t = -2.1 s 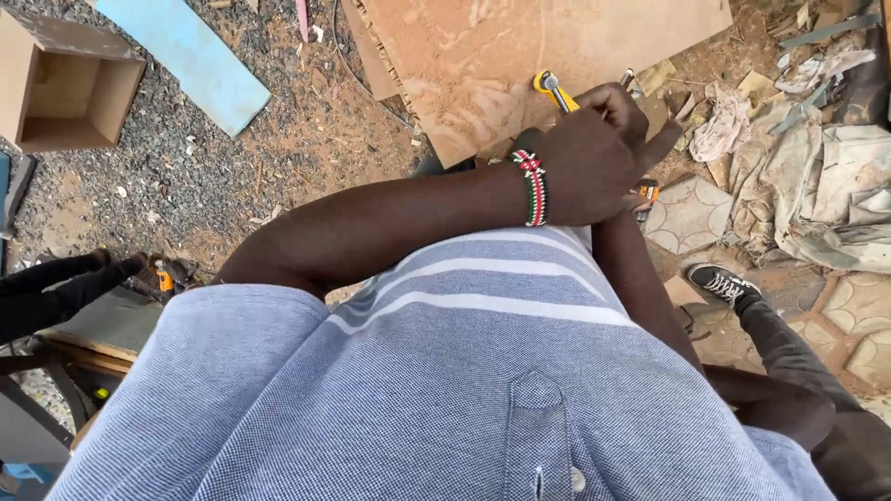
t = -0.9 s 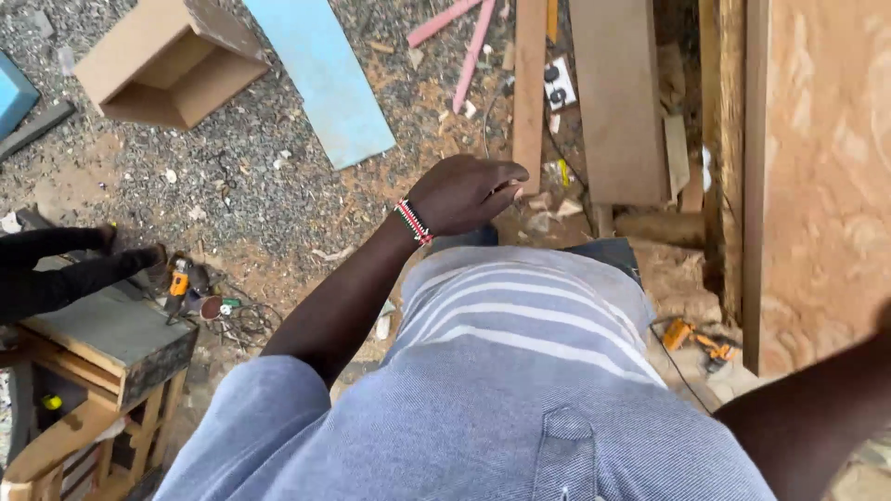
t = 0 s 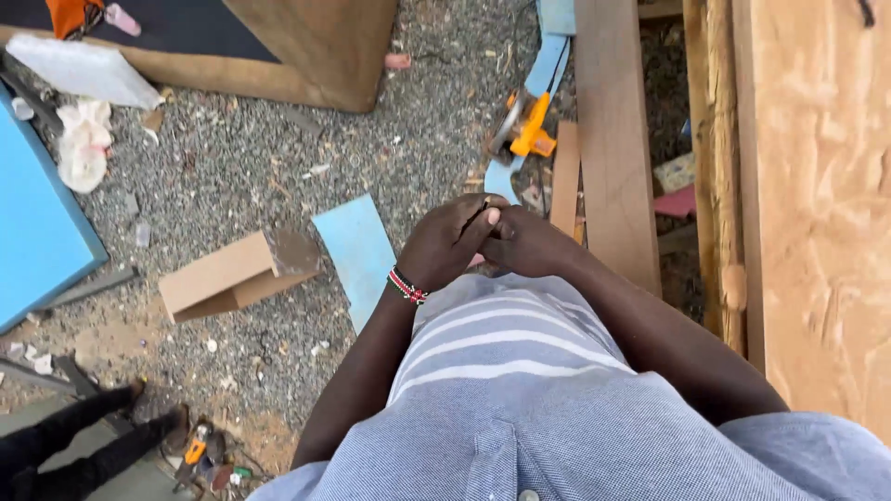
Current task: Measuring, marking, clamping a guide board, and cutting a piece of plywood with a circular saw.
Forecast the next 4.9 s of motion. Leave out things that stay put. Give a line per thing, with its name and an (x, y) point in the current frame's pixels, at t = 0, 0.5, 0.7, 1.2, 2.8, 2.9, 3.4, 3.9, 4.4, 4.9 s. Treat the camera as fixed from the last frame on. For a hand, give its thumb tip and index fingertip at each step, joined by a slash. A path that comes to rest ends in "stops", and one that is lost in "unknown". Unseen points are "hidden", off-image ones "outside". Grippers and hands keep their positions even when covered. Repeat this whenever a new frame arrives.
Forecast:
short dark pencil: (480, 213) outside outside outside outside outside outside outside outside outside
left hand: (493, 210)/(512, 196) outside outside outside unknown
right hand: (477, 239)/(479, 254) outside outside outside outside outside outside outside outside outside

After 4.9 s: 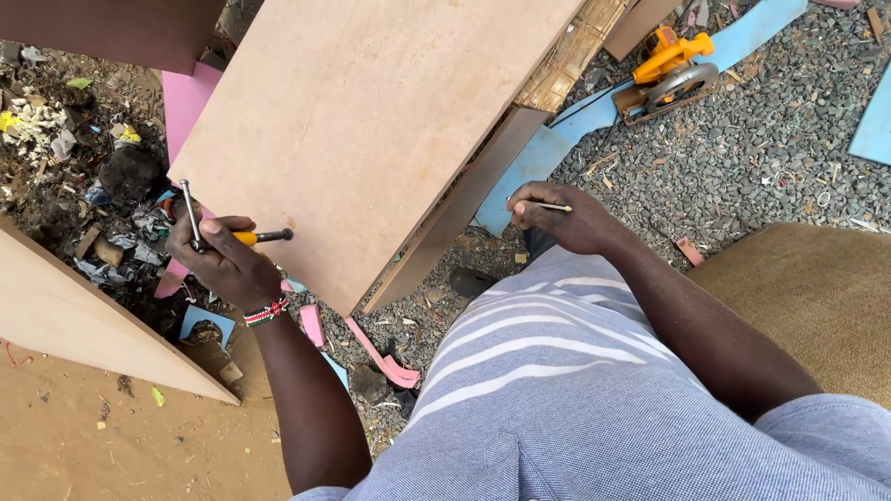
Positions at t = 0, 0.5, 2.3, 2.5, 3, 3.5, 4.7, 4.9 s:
yellow C-clamp: (237, 241) (247, 241) (234, 270) (234, 270) (234, 270) hidden (282, 257) (289, 249)
short dark pencil: (550, 206) outside hidden outside outside outside (328, 173) (286, 218)
large plywood panel: (369, 125) (369, 125) (518, 8) outside outside outside stops
left hand: (203, 224)/(195, 212) (213, 229)/(208, 229) (425, 152)/(388, 140) (420, 152)/(383, 140) (399, 159)/(368, 152) unknown
right hand: (516, 203)/(509, 214) outside outside outside outside outside (281, 251)/(285, 241) (288, 261)/(280, 254)

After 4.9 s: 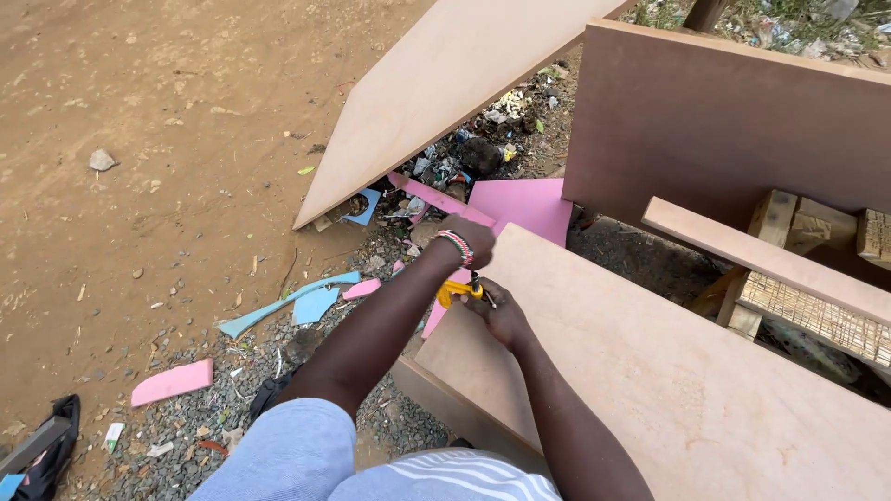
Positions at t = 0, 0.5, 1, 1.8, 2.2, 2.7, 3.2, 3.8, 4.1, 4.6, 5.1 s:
yellow C-clamp: (455, 291) (468, 283) (452, 302) (422, 268) (516, 286) outside outside outside outside outside outside
short dark pencil: (489, 298) (487, 286) (473, 283) (448, 277) (567, 294) hidden hidden hidden hidden outside outside
long narrow wooden guide strip: (787, 260) (787, 260) (787, 260) (787, 260) (787, 260) (860, 289) outside outside outside outside outside
left hand: (488, 259)/(481, 257) (490, 282)/(477, 283) (501, 283)/(476, 286) (423, 254)/(432, 260) (495, 326)/(515, 337) (683, 261)/(683, 227) (718, 290)/(710, 245) outside outside outside outside
right hand: (456, 301)/(459, 293) (465, 284)/(462, 277) (452, 293)/(450, 284) (426, 275)/(430, 270) (528, 291)/(519, 285) outside outside outside outside outside outside

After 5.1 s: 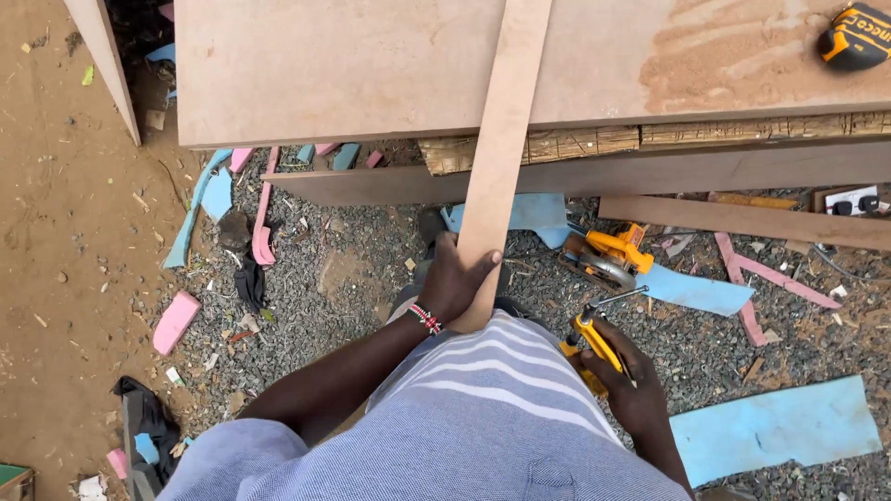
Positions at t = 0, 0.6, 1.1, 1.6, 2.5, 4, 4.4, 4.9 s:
yellow C-clamp: (596, 348) (731, 296) (643, 144) (661, 125) (646, 132) (639, 141) (619, 128) (623, 141)
short dark pencil: (626, 373) (769, 341) (698, 162) (713, 139) (700, 138) (666, 134) (664, 148) (676, 151)
long narrow wooden guide strip: (510, 97) (565, 124) (576, 109) stops
left hand: (498, 257)/(463, 247) (571, 255)/(563, 255) (412, 135)/(407, 152) (678, 82)/(726, 25) (673, 68)/(693, 44) (641, 97)/(674, 57) (605, 91)/(642, 47) (297, 137)/(344, 165)
right hand: (587, 355)/(590, 322) (723, 286)/(734, 274) (686, 107)/(654, 125) (726, 80)/(681, 104) (701, 84)/(668, 114) (673, 85)/(645, 110) (662, 106)/(631, 126) (674, 97)/(639, 120)

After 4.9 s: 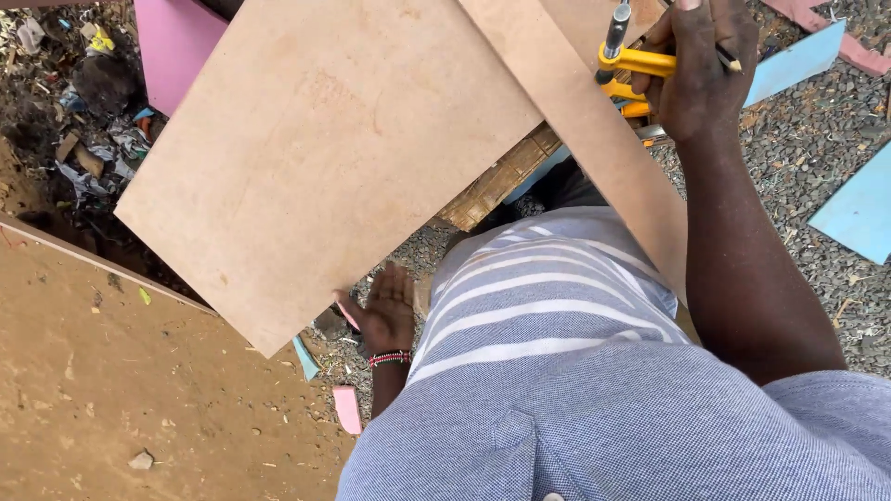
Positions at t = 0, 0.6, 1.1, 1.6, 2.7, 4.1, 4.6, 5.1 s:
yellow C-clamp: (638, 65) (646, 60) (621, 50) (613, 48) (595, 57) stops
short dark pencil: (724, 57) (727, 46) (702, 39) (701, 43) (677, 143) (636, 146) stops
long narrow wooden guide strip: (557, 86) (557, 86) (557, 86) (557, 86) (505, 9) (469, 45) (481, 57) (497, 67)
large plywood panel: (376, 111) (389, 103) (375, 108) (359, 108) (378, 76) stops
left hand: (339, 287)/(385, 265) (301, 286)/(308, 267) (294, 293)/(296, 277) (294, 295)/(296, 276) (370, 270)/(405, 276) (534, 104)/outside (537, 107)/outside (534, 88)/outside
right hand: (683, 1)/(650, 45) outside/(662, 29) outside/(631, 17) outside/(631, 21) (660, 112)/(651, 122) (592, 127)/(619, 157) (595, 129)/(629, 158) (594, 127)/(625, 152)

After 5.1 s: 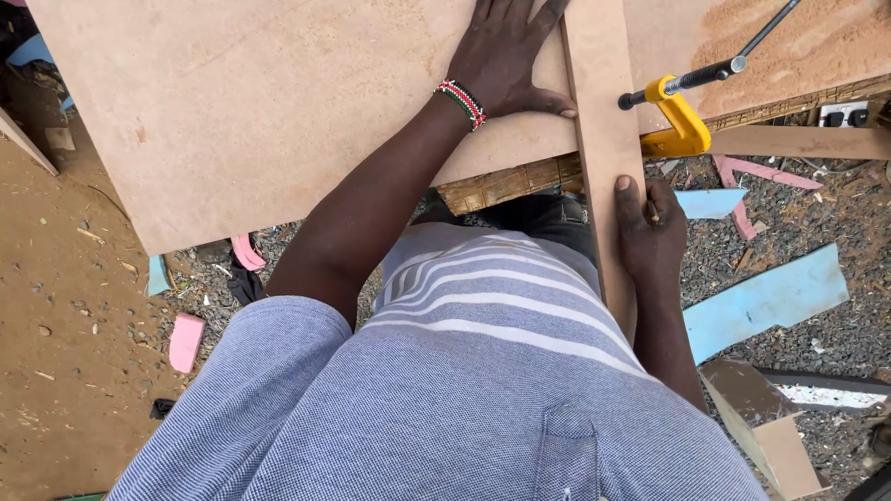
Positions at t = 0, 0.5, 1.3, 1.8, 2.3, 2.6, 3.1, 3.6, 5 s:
short dark pencil: (651, 210) (651, 210) (646, 216) (644, 223) (643, 243) (643, 239) (669, 313) (655, 266) (641, 190)
long narrow wooden guide strip: (603, 84) (603, 81) (595, 60) (589, 47) (592, 35) (592, 41) (594, 46) (593, 47) (598, 67)
left hand: (581, 118)/outside (584, 122)/outside (579, 130)/outside (572, 131)/outside (572, 131)/outside (573, 131)/outside (577, 118)/outside (573, 102)/outside unknown
right hand: (626, 179)/(632, 212) (625, 178)/(622, 197) (620, 183)/(620, 210) (618, 192)/(612, 217) (619, 208)/(611, 236) (619, 208)/(613, 227) (639, 276)/(643, 316) (624, 239)/(627, 256) (610, 160)/(626, 197)

